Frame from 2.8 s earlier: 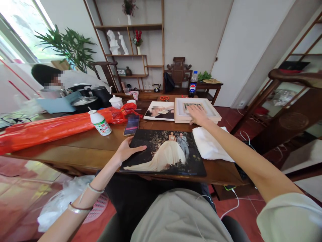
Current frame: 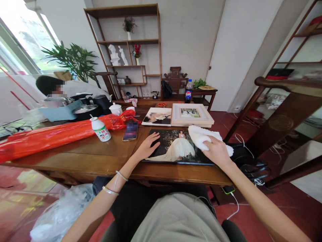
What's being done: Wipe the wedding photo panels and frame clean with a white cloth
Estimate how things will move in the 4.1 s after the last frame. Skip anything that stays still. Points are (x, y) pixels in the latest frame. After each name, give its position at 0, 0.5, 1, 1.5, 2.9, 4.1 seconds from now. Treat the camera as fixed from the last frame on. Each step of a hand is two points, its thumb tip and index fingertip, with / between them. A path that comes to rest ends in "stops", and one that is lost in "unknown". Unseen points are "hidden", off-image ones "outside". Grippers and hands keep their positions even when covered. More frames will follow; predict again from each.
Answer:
white cloth: (207, 139) (200, 135) (200, 136) (200, 136) (194, 133) (198, 137)
right hand: (206, 147)/(202, 146) (196, 143)/(193, 141) (196, 144)/(195, 142) (200, 144)/(195, 143) (190, 142)/(187, 141) (194, 148)/(190, 147)

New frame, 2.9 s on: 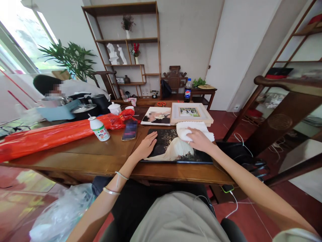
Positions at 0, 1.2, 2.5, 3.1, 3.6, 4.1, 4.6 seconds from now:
white cloth: (194, 132) (198, 136) (185, 143) (172, 150) (172, 142) (178, 142) (160, 127)
right hand: (189, 142)/(186, 141) (194, 148)/(190, 147) (183, 157)/(178, 154) (164, 170)/(163, 164) (160, 153)/(161, 150) (169, 145)/(168, 145) (154, 127)/(152, 123)

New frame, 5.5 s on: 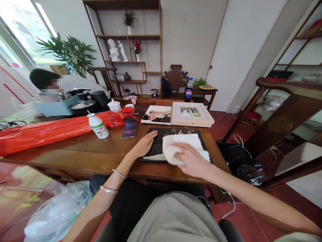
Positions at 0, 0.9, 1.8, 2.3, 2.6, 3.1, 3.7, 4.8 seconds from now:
white cloth: (184, 148) (182, 133) (185, 130) (179, 141) (194, 131) (178, 138) (200, 152) (185, 139)
right hand: (181, 163)/(173, 159) (173, 141)/(172, 138) (180, 137)/(179, 136) (178, 156)/(172, 153) (189, 138)/(187, 137) (175, 153)/(170, 148) (194, 170)/(189, 167) (182, 149)/(178, 147)

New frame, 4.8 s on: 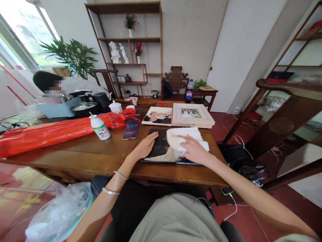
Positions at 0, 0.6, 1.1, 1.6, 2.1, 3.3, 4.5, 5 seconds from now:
white cloth: (186, 140) (183, 156) (195, 139) (173, 135) (173, 142) (183, 130) (172, 151) (172, 150)
right hand: (182, 151)/(179, 148) (184, 180)/(179, 176) (186, 149)/(183, 144) (164, 147)/(162, 144) (166, 157)/(161, 152) (176, 131)/(175, 130) (158, 166)/(159, 160) (161, 165)/(158, 159)

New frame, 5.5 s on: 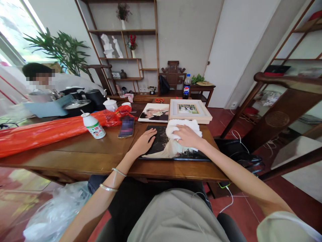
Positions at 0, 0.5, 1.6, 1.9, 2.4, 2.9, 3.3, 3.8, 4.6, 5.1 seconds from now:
white cloth: (183, 132) (189, 130) (193, 131) (189, 137) (190, 131) (187, 136) (184, 139) (190, 130) (189, 132) (186, 136)
right hand: (178, 139)/(173, 136) (186, 137)/(182, 134) (189, 140)/(185, 137) (186, 150)/(180, 146) (186, 140)/(182, 137) (185, 148)/(180, 146) (183, 155)/(176, 152) (187, 140)/(182, 136) (185, 142)/(181, 139) (184, 147)/(178, 145)

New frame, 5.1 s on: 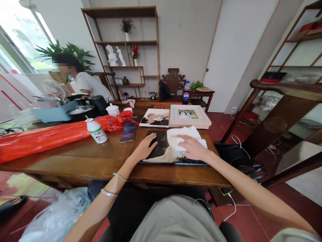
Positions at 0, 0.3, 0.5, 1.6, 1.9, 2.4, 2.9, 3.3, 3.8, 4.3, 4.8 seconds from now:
white cloth: (185, 141) (191, 135) (191, 150) (186, 154) (190, 133) (182, 151) (182, 143) (178, 138) (172, 156) (166, 150) (178, 143)
right hand: (183, 151)/(178, 149) (188, 144)/(184, 143) (190, 168)/(185, 166) (184, 174)/(179, 168) (186, 139)/(184, 138) (181, 172)/(174, 166) (178, 158)/(171, 153) (174, 149)/(170, 145) (162, 173)/(158, 166) (153, 164)/(151, 159) (169, 147)/(167, 142)

